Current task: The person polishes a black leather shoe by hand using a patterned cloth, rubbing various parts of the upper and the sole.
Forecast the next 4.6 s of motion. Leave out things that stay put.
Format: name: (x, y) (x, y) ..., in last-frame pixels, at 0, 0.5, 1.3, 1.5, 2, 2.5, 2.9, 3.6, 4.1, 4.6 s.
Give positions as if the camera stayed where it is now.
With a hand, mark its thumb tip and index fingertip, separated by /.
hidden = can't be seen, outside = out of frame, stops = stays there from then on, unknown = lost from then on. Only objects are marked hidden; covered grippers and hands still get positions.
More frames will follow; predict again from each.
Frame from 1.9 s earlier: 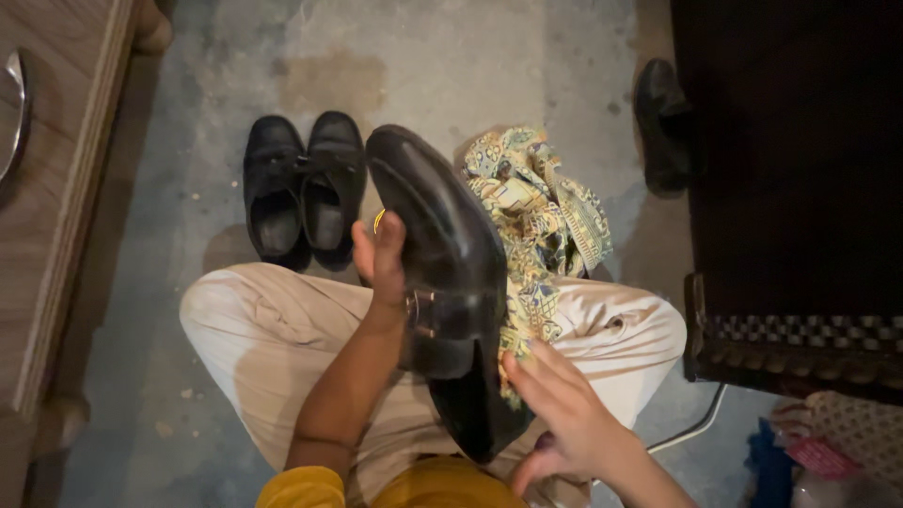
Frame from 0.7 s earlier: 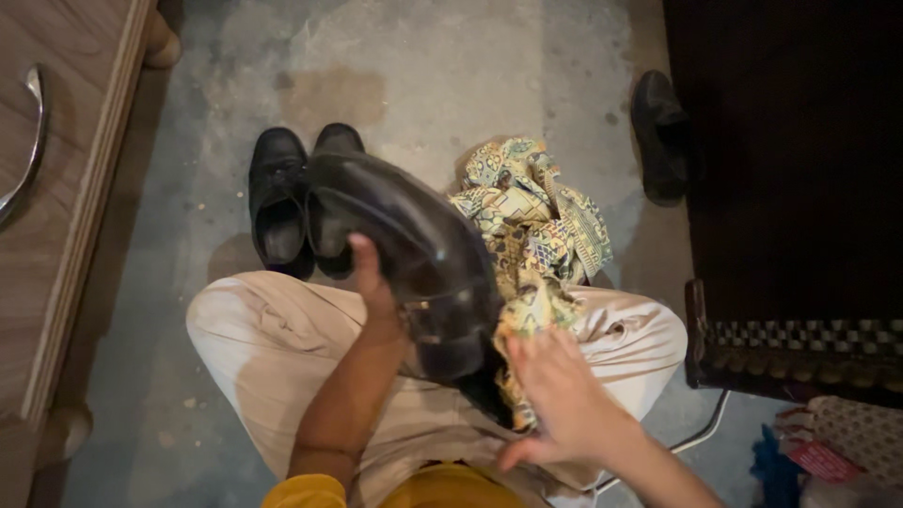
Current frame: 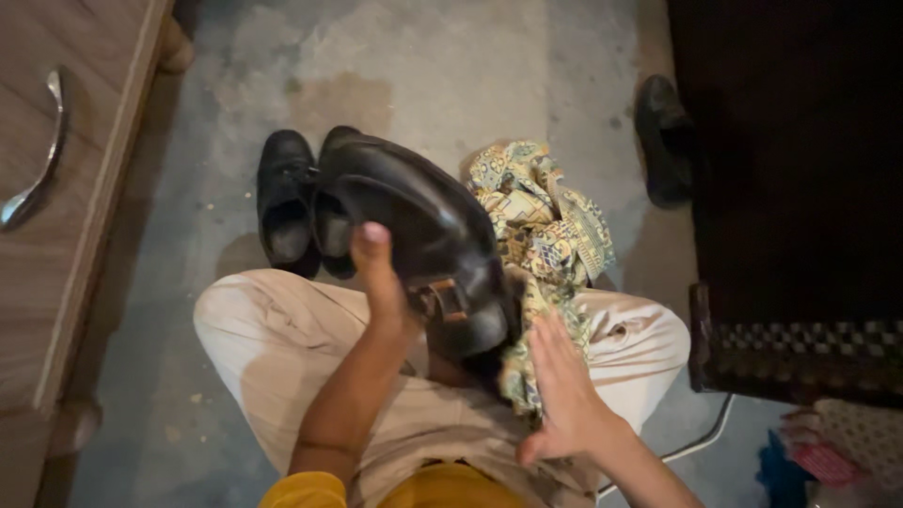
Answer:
black leather loafer with metal buckle: (430, 254) (426, 287) (439, 289) (435, 277) (431, 291) (508, 308) (520, 255) (507, 275) (468, 262) (441, 266)
yellow patterned cloth: (542, 251) (536, 252) (529, 240) (537, 245) (529, 226) (560, 244) (589, 227) (581, 239) (558, 246) (543, 246)
left hand: (372, 237)/(386, 210) (371, 267)/(360, 220) (366, 285)/(344, 241) (375, 283)/(352, 235) (296, 291)/(359, 222) (497, 404)/(496, 258) (491, 291)/(471, 242) (482, 290)/(491, 264) (478, 267)/(467, 228) (458, 257)/(453, 231)
right hand: (515, 458)/(532, 331) (496, 472)/(530, 346) (508, 475)/(530, 316) (487, 379)/(527, 279) (592, 295)/(587, 268) (564, 286)/(573, 283) (566, 297)/(562, 275) (552, 348)/(543, 295) (502, 412)/(529, 305) (471, 441)/(496, 289)

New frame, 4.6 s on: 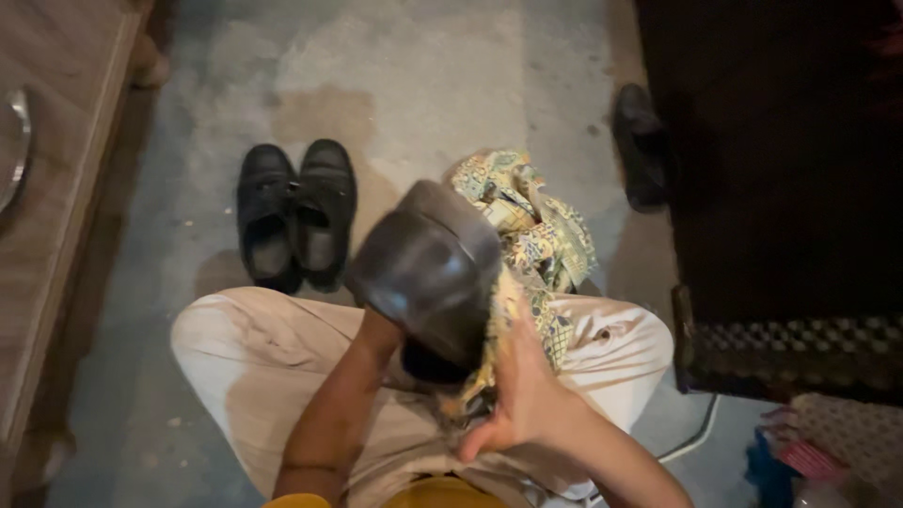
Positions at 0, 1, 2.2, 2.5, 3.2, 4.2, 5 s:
black leather loafer with metal buckle: (430, 278) (498, 316) (495, 327) (493, 314) (475, 285) (368, 235) (431, 332)
yellow patterned cloth: (531, 257) (514, 237) (513, 238) (513, 224) (550, 260) (518, 257) (509, 231)
left hand: (447, 269)/(442, 243) (456, 307)/(469, 274) (453, 308)/(460, 278) (467, 308)/(466, 283) (475, 291)/(465, 265) (393, 263)/(377, 236) (425, 289)/(398, 248)
right hand: (464, 454)/(485, 300) (552, 311)/(564, 266) (547, 303)/(542, 273) (567, 284)/(567, 255) (515, 456)/(517, 358) (425, 422)/(451, 306) (427, 356)/(429, 274)

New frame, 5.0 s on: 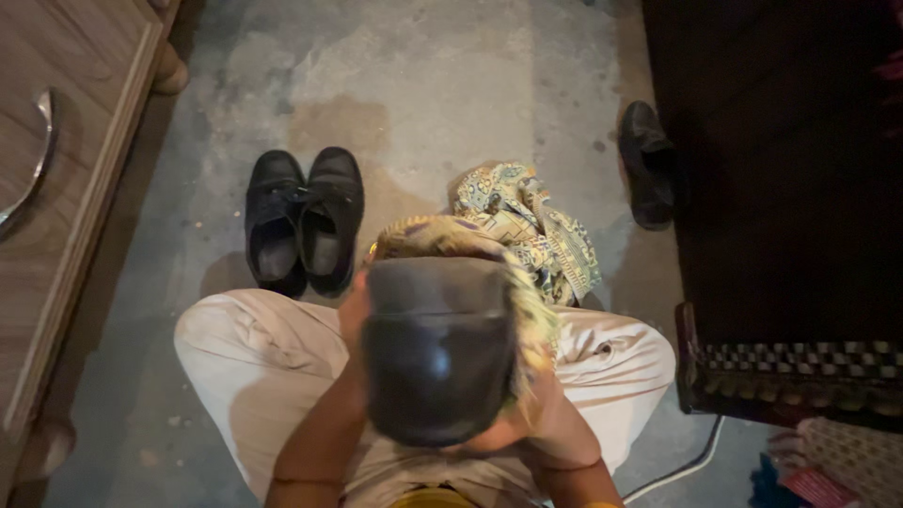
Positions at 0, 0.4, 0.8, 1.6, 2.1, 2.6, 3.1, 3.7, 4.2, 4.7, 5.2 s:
black leather loafer with metal buckle: (437, 346) (460, 340) (501, 358) (504, 358) (512, 339) (457, 251) (349, 245) (451, 261) (527, 299) (516, 318) (420, 275)
yellow patterned cloth: (519, 247) (537, 249) (557, 269) (566, 271) (581, 269) (556, 269) (515, 265) (541, 273) (598, 279) (567, 252) (530, 265)
left hand: (433, 302)/(407, 260) (444, 330)/(431, 287) (461, 357)/(469, 314) (464, 332)/(471, 296) (478, 331)/(489, 285) (457, 281)/(434, 245) (413, 269)/(392, 245) (428, 280)/(391, 249) (482, 310)/(483, 277) (467, 323)/(466, 291) (421, 285)/(404, 248)
right hand: (433, 370)/(438, 289) (439, 360)/(447, 284) (448, 363)/(459, 281) (463, 375)/(479, 280) (474, 392)/(487, 287) (460, 376)/(483, 271) (440, 410)/(458, 302) (436, 405)/(454, 291) (478, 443)/(487, 323) (494, 475)/(458, 401) (445, 387)/(458, 296)

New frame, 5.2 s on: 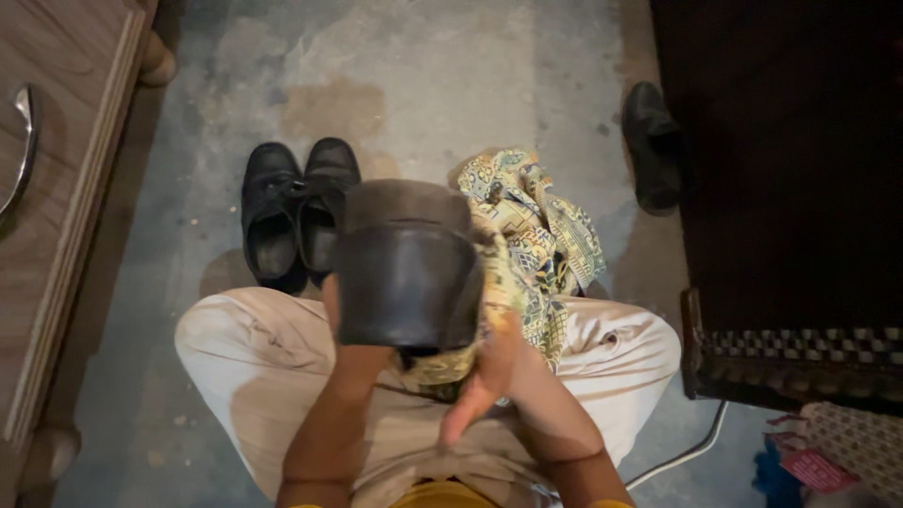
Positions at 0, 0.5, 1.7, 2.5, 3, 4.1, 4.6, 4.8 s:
black leather loafer with metal buckle: (409, 268) (425, 285) (534, 357) (498, 321) (479, 328) (480, 323) (438, 304) (340, 243)
yellow patterned cloth: (522, 254) (531, 250) (555, 257) (534, 241) (510, 240) (508, 243) (519, 240) (499, 250)
left hand: (411, 278)/(392, 242) (416, 278)/(396, 250) (483, 353)/(483, 296) (467, 318)/(458, 279) (430, 297)/(433, 274) (439, 298)/(444, 274) (383, 253)/(397, 243) (371, 265)/(354, 243)
right hand: (439, 380)/(450, 288) (464, 410)/(433, 313) (446, 331)/(490, 226) (574, 332)/(538, 275) (559, 340)/(544, 259) (578, 305)/(544, 278) (519, 335)/(506, 270) (446, 334)/(450, 291)

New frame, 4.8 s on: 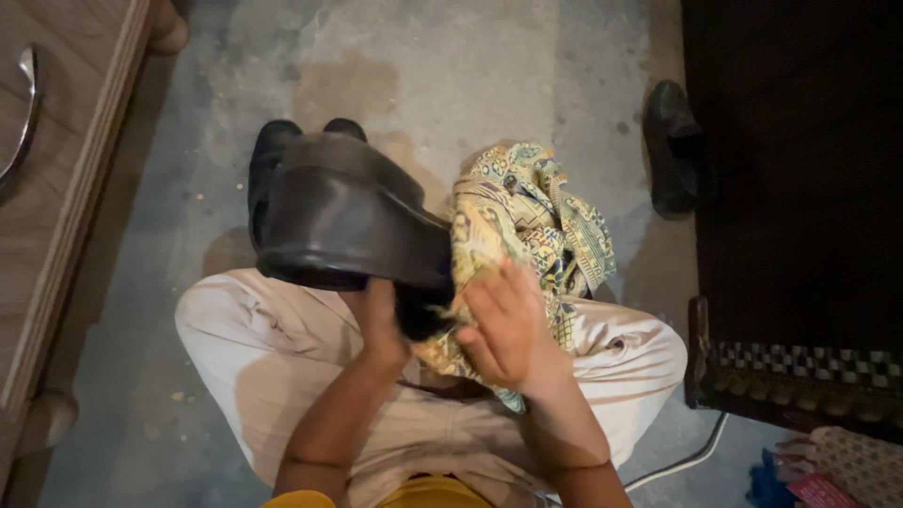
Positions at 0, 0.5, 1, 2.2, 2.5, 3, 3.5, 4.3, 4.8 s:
black leather loafer with metal buckle: (356, 229) (313, 255) (557, 268) (534, 264) (517, 245) (495, 235) (475, 231) stops
yellow patterned cloth: (522, 247) (512, 268) (577, 280) (587, 304) (552, 267) (527, 280) (521, 255) (522, 286) (522, 286)
left hand: (387, 253)/(370, 229) (302, 240)/(293, 209) (374, 278)/(282, 216) (524, 287)/(478, 227) (511, 277)/(465, 218) (497, 262)/(452, 211) (481, 258)/(476, 214) (490, 268)/(475, 228) (490, 262)/(474, 224)
right hand: (463, 329)/(468, 286) (465, 285)/(501, 236) (667, 329)/(748, 316) (664, 350)/(684, 277) (558, 271)/(577, 256) (560, 268)/(571, 249) (479, 273)/(479, 250) (580, 245)/(571, 231) (566, 262)/(559, 246)

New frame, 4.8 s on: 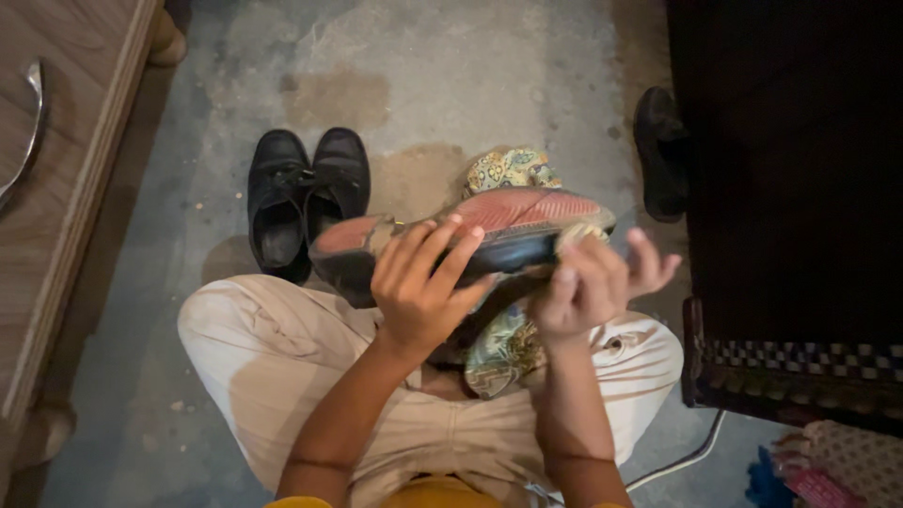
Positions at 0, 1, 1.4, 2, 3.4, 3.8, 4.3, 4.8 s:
black leather loafer with metal buckle: (473, 240) (516, 291) (512, 305) (501, 289) (524, 305) (475, 266) (485, 270) (494, 288)
yellow patterned cloth: (519, 289) (552, 244) (543, 237) (552, 225) (540, 233) (553, 249) (562, 259) (534, 252)
left hand: (488, 265)/(472, 228) (494, 308)/(476, 244) (477, 310)/(465, 243) (477, 297)/(461, 233) (507, 312)/(488, 249) (461, 275)/(430, 221) (469, 279)/(455, 224) (507, 303)/(495, 248)
right hand: (563, 265)/(556, 250) (634, 341)/(639, 287) (590, 284)/(595, 281) (588, 335)/(592, 307) (622, 342)/(623, 287) (546, 286)/(547, 250) (534, 310)/(561, 255) (553, 296)/(594, 251)

